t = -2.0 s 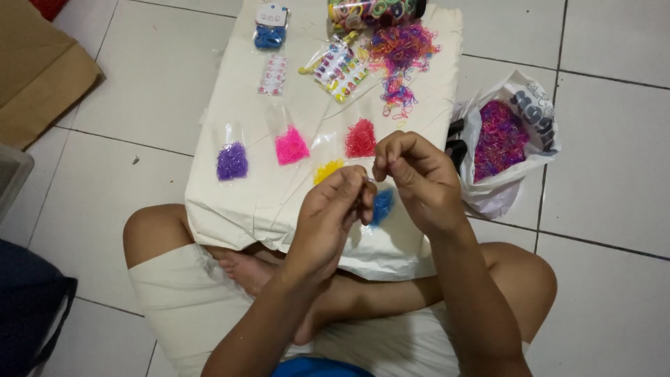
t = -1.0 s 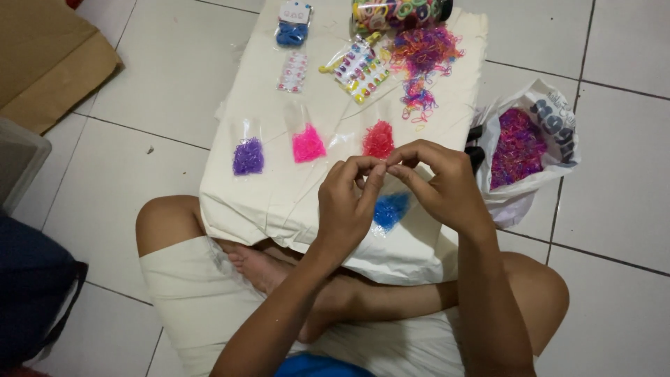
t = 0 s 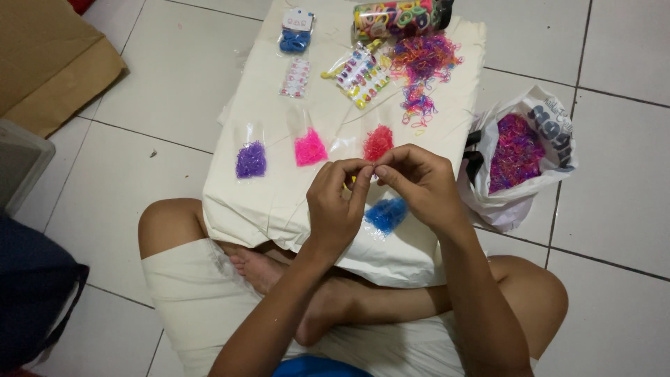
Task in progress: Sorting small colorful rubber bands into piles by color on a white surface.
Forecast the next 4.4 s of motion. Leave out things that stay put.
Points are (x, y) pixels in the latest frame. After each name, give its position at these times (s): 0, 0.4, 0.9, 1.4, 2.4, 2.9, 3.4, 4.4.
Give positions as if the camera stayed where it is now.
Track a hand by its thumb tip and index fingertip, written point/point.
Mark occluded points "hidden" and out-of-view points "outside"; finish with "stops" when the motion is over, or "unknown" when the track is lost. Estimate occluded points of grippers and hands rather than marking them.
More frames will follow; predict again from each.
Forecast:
small bag of purple rubber bands: (250, 158) (250, 158) (243, 157) (284, 164) (374, 191) (370, 196) (351, 178) (273, 152)
left hand: (369, 168)/(369, 165) (374, 170)/(370, 166) (256, 154)/(224, 146) (300, 168)/(274, 145) (381, 205)/(374, 168) (379, 205)/(374, 170) (368, 188)/(346, 153) (325, 165)/(302, 162)
right hand: (378, 171)/(377, 166) (379, 180)/(379, 171) (380, 173)/(378, 165) (394, 174)/(394, 167) (402, 180)/(397, 181) (369, 220)/(368, 196) (431, 143)/(435, 126) (416, 133)/(420, 135)

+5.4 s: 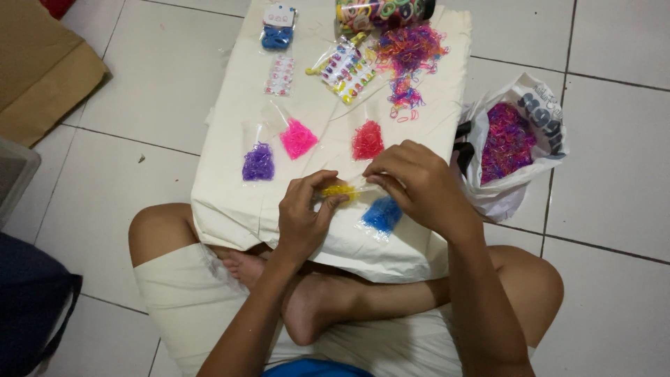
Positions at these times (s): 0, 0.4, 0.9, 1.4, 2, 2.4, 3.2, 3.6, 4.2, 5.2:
small bag of yellow rubber bands: (338, 192) (336, 195) (329, 196) (332, 195) (333, 192) (345, 209) stops
small bag of pink rubber bands: (297, 137) (297, 137) (297, 137) (297, 137) (297, 137) (297, 137) (358, 166) (362, 167) (361, 169) (364, 157)
left hand: (347, 196)/(335, 174) (345, 202)/(333, 172) (344, 211)/(342, 179) (347, 210)/(343, 173) (350, 204)/(344, 169) (297, 140)/(280, 123) (367, 167)/(372, 170) (360, 163)/(369, 172) (360, 167)/(369, 176) (361, 140)/(363, 142)
right hand: (373, 176)/(370, 176) (355, 208)/(352, 189) (341, 218)/(340, 199) (416, 124)/(421, 113) (419, 123)/(424, 127) (425, 124)/(422, 127) (374, 165)/(370, 163) (379, 163)/(377, 163) (377, 167)/(377, 163) (368, 180)/(372, 148)

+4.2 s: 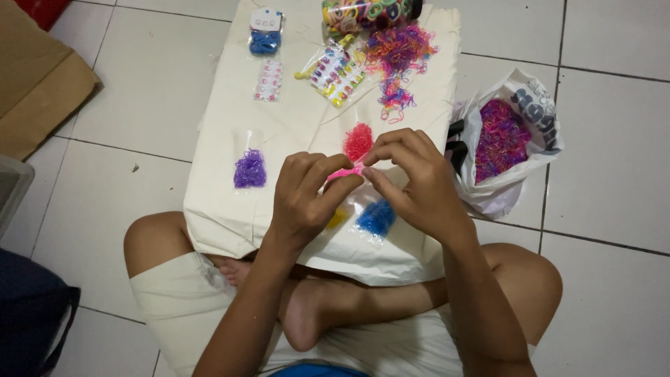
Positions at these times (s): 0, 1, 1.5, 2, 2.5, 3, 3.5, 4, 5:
small bag of pink rubber bands: (349, 172) (353, 160) (366, 152) (352, 169) (285, 170) (290, 163) stops
left hand: (349, 169)/(359, 178) (349, 142)/(350, 144) (368, 165)/(342, 120) (369, 176)/(357, 157) (304, 164)/(276, 140) (310, 159)/(274, 132) (312, 160)/(280, 135) (308, 158)/(281, 135) (338, 158)/(320, 139)
right hand: (367, 168)/(366, 165) (358, 181)/(362, 149) (364, 178)/(373, 166) (365, 193)/(365, 169) (400, 138)/(412, 114) (396, 129)/(398, 127) (387, 121)/(391, 120) (412, 124)/(407, 125) (387, 123)/(394, 126)

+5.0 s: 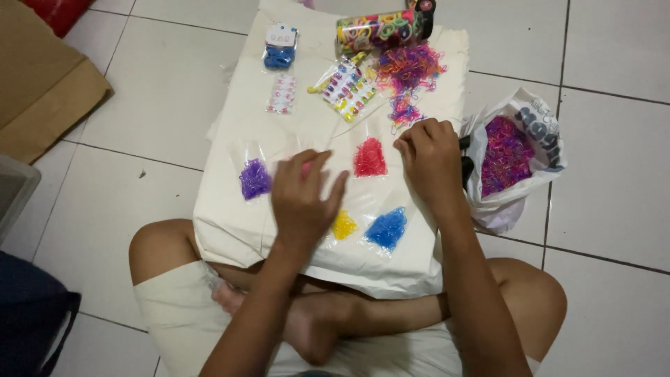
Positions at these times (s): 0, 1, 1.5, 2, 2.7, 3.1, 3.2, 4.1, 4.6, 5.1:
left hand: (348, 172)/(330, 153) (387, 180)/(386, 133) (388, 191)/(390, 156) (384, 187)/(380, 157) (389, 172)/(378, 150) (393, 169)/(379, 144) (389, 172)/(378, 153) (389, 169)/(380, 129) (385, 163)/(376, 131) (375, 155)/(382, 150)
right hand: (395, 139)/(401, 142) (401, 151)/(398, 150) (382, 179)/(386, 165) (450, 196)/(450, 181) unknown

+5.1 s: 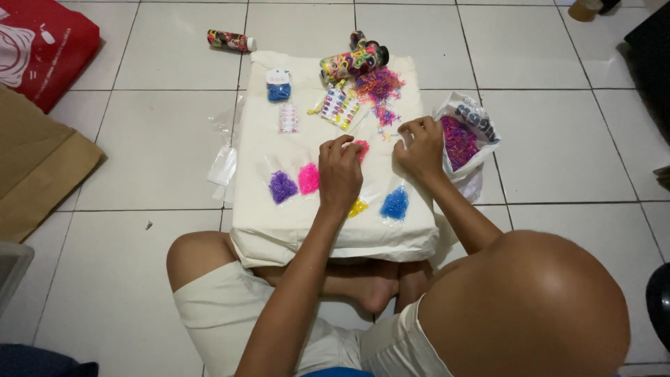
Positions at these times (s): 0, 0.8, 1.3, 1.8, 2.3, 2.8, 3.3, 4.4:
left hand: (357, 153)/(362, 149) (359, 153)/(362, 147) (360, 153)/(361, 146) (361, 151)/(362, 144) (360, 150)/(361, 142) (359, 152)/(361, 143) (358, 148)/(362, 141) (411, 200)/(392, 177)
right hand: (402, 141)/(399, 131) (384, 133)/(385, 132) (402, 129)/(399, 129) (396, 132)/(395, 130) (398, 129)/(400, 129) (399, 129)/(399, 129) (404, 132)/(401, 133) (407, 131)/(407, 134)

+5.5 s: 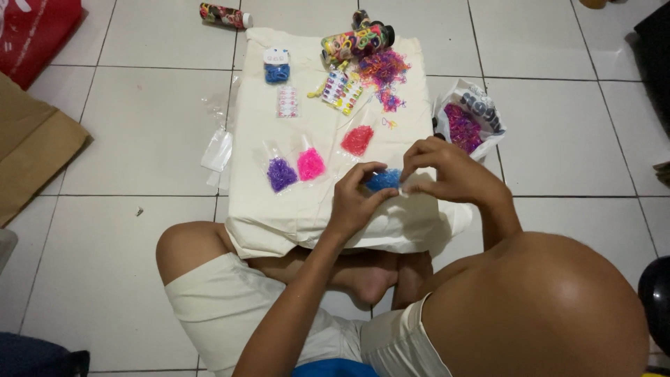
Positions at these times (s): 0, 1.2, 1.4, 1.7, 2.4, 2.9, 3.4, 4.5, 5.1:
small bag of yellow rubber bands: (360, 197) (360, 197) (360, 197) (360, 197) (357, 182) (354, 167) (363, 169) (368, 177) (364, 178)
left hand: (402, 195)/(385, 168) (400, 196)/(390, 175) (404, 196)/(395, 174) (406, 194)/(396, 167) (356, 186)/(348, 160) (358, 174)/(347, 159) (372, 178)/(356, 149) (381, 187)/(373, 156) (382, 190)/(374, 157)
right hand: (408, 187)/(408, 180) (411, 140)/(408, 132) (398, 134)/(401, 124) (394, 126)/(399, 123) (396, 131)/(394, 121) (396, 128)/(399, 126) (401, 124)/(400, 124) (391, 156)/(391, 153) (375, 187)/(377, 177)

